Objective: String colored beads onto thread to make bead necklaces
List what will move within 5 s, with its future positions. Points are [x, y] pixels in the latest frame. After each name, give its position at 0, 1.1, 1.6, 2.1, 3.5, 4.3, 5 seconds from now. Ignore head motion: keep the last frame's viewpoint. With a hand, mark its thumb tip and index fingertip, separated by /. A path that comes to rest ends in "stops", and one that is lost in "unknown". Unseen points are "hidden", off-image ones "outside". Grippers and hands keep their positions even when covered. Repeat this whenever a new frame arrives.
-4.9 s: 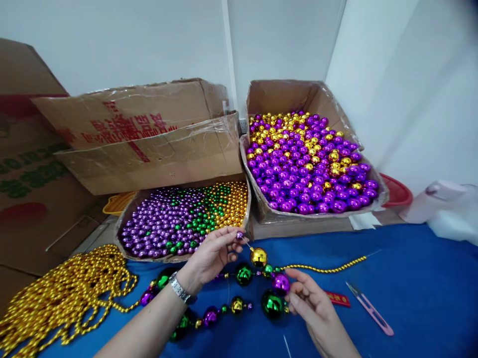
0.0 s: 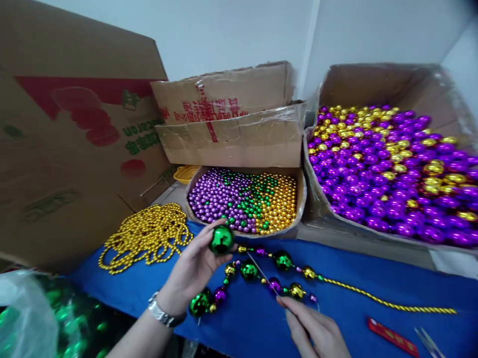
multicolored bead necklace: [250, 273] [251, 261] [248, 259] [247, 257] [261, 268] [257, 265] [267, 266]
long beading needle: [258, 267] [285, 276] [287, 277] [289, 277] [300, 249] [333, 292] [364, 278]
large green bead: [221, 240] [262, 251] [272, 259] [274, 260] [311, 274] [335, 304] [352, 312]
left hand: [214, 233]/[220, 221] [267, 265]/[276, 246] [276, 264]/[266, 234] [279, 266]/[267, 234] [292, 226]/[292, 223] [345, 290]/[347, 292] [375, 309]/[386, 292]
right hand: [291, 322]/[278, 304] [318, 314]/[300, 292] [312, 309]/[298, 292] [315, 309]/[302, 292] [336, 308]/[326, 290] [356, 321]/[347, 316] [381, 306]/[364, 291]

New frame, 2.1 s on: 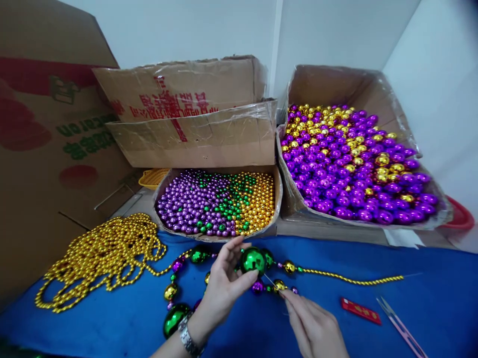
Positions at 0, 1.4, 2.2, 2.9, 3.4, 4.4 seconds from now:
multicolored bead necklace: [224, 266] [240, 276] [236, 272] [245, 273] [283, 271] [266, 274]
long beading needle: [269, 279] [278, 249] [311, 284] [335, 267] [359, 251] [310, 250]
large green bead: [253, 264] [287, 271] [310, 293] [319, 299] [313, 302] [313, 302]
small gold bead: hidden [267, 229] hidden hidden [352, 313] [352, 313]
left hand: [257, 272]/[244, 239] [268, 227]/[268, 224] [320, 282]/[322, 283] [346, 297]/[354, 279] [330, 198]/[332, 189] [291, 207]/[299, 213]
right hand: [295, 308]/[282, 293] [314, 302]/[303, 287] [331, 307]/[323, 304] [350, 291]/[336, 279] [369, 286]/[350, 275] [338, 294]/[323, 274]

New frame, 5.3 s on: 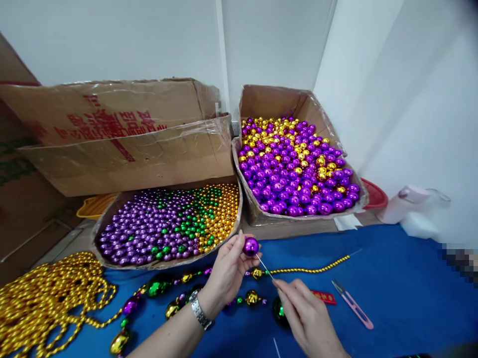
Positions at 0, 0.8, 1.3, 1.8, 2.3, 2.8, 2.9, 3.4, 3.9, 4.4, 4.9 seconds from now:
multicolored bead necklace: [205, 293] [195, 300] [199, 299] [203, 299] [206, 295] [206, 294] [207, 295] [208, 295] [249, 282] [239, 290] [225, 290]
long beading needle: [265, 267] [258, 255] [254, 259] [258, 263] [313, 283] [351, 273] [359, 271] [401, 260] [398, 283] stops
medium purple bead: [251, 247] [270, 273] [266, 277] [267, 277] [306, 278] [304, 286] [304, 287] [302, 295] [296, 278] [297, 279] [285, 275]
small green bead: hidden hidden [230, 227] [242, 238] [303, 265] hidden hidden hidden hidden [291, 273] hidden
left hand: [246, 235]/[255, 239] [220, 235]/[216, 235] [227, 224]/[232, 221] [240, 234]/[242, 232] [304, 264]/[304, 261] [310, 286]/[314, 290] [310, 288]/[314, 291] [313, 280]/[310, 288] [313, 261]/[307, 270] [299, 245]/[297, 253] [301, 252]/[300, 259]
right hand: [284, 297]/[272, 282] [283, 297]/[272, 286] [280, 299]/[268, 287] [283, 298]/[270, 285] [314, 288]/[306, 282] [319, 289]/[310, 277] [315, 287]/[308, 279] [386, 253]/[379, 262] [399, 268]/[404, 264] [354, 254]/[355, 246] [323, 268]/[301, 253]

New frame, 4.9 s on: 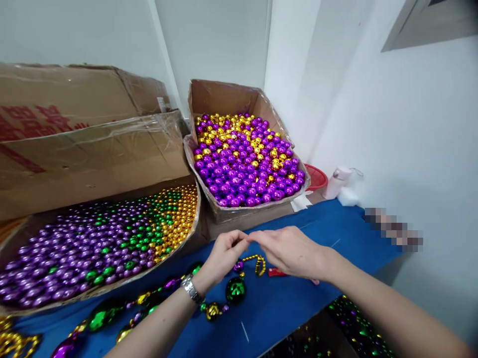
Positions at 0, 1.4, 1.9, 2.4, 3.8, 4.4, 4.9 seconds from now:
multicolored bead necklace: [172, 298] [117, 341] [97, 356] [145, 320] [124, 319] [115, 322] [120, 321]
large green bead: [236, 290] [185, 303] [213, 305] [230, 307] hidden hidden hidden
medium gold bead: [213, 311] [191, 325] hidden hidden hidden hidden hidden
left hand: [252, 241]/[252, 247] [242, 236]/[240, 248] [237, 266]/[234, 278] [253, 272]/[251, 283] [218, 263]/[227, 254] [216, 270]/[230, 263] [202, 267]/[208, 264]
right hand: [268, 249]/[250, 241] [238, 151]/[244, 172] [202, 127]/[199, 157] [165, 243]/[170, 245] [231, 261]/[230, 267] [220, 268]/[215, 278] [229, 264]/[232, 272]

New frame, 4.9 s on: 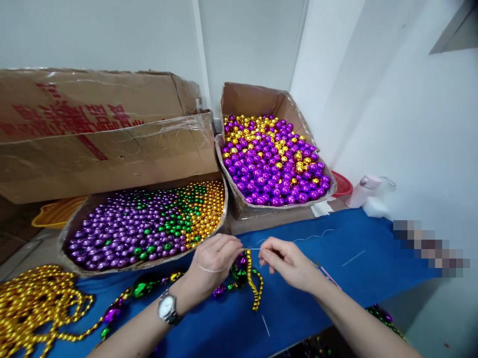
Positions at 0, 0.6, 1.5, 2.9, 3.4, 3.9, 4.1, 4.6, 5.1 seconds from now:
multicolored bead necklace: [176, 286] [172, 288] [191, 288] [212, 291] [215, 291] [208, 295] [208, 302] [199, 312] [198, 307]
large green bead: hidden [245, 263] [234, 243] [219, 278] [227, 270] [231, 252] stops
medium purple bead: hidden hidden [237, 222] [233, 269] [239, 259] [235, 259] [234, 259] [231, 259] hidden
left hand: [238, 253]/[243, 252] [222, 234]/[222, 243] [244, 196]/[245, 206] [241, 226]/[241, 239] [249, 241]/[245, 250] [238, 239]/[235, 248] [243, 257]/[242, 267] [226, 253]/[225, 266] [227, 261]/[228, 260]
right hand: [264, 254]/[264, 261] [281, 236]/[281, 250] [264, 215]/[273, 223] [262, 244]/[267, 219] [250, 240]/[241, 230] [248, 284]/[239, 285] [248, 252]/[244, 252] [246, 241]/[247, 250] [234, 252]/[234, 260]

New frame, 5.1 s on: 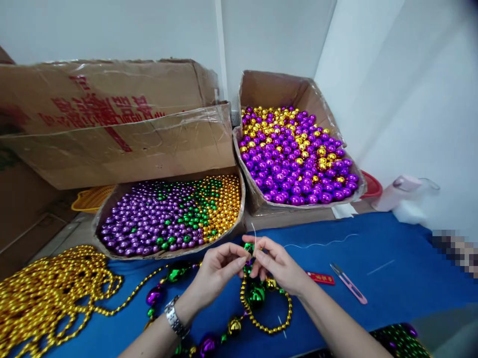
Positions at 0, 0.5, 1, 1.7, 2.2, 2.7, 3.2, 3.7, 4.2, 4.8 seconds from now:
multicolored bead necklace: [220, 303] [220, 305] [222, 307] [222, 306] [223, 306] [223, 305] [221, 307] [222, 308] [223, 310] [230, 306]
left hand: [248, 259]/[249, 258] [238, 259]/[248, 270] [251, 270]/[253, 273] [224, 251]/[220, 268] [249, 260]/[251, 263] [242, 253]/[243, 264] [247, 256]/[245, 268] [242, 253]/[242, 263] [230, 253]/[228, 266] [253, 255]/[256, 265]
right hand: [255, 251]/[254, 258] [257, 261]/[254, 270] [258, 260]/[261, 271] [279, 248]/[283, 260] [262, 255]/[257, 258] [250, 262]/[243, 256] [237, 266]/[238, 275] [255, 265]/[257, 272] [278, 245]/[281, 254] [258, 266]/[260, 280]

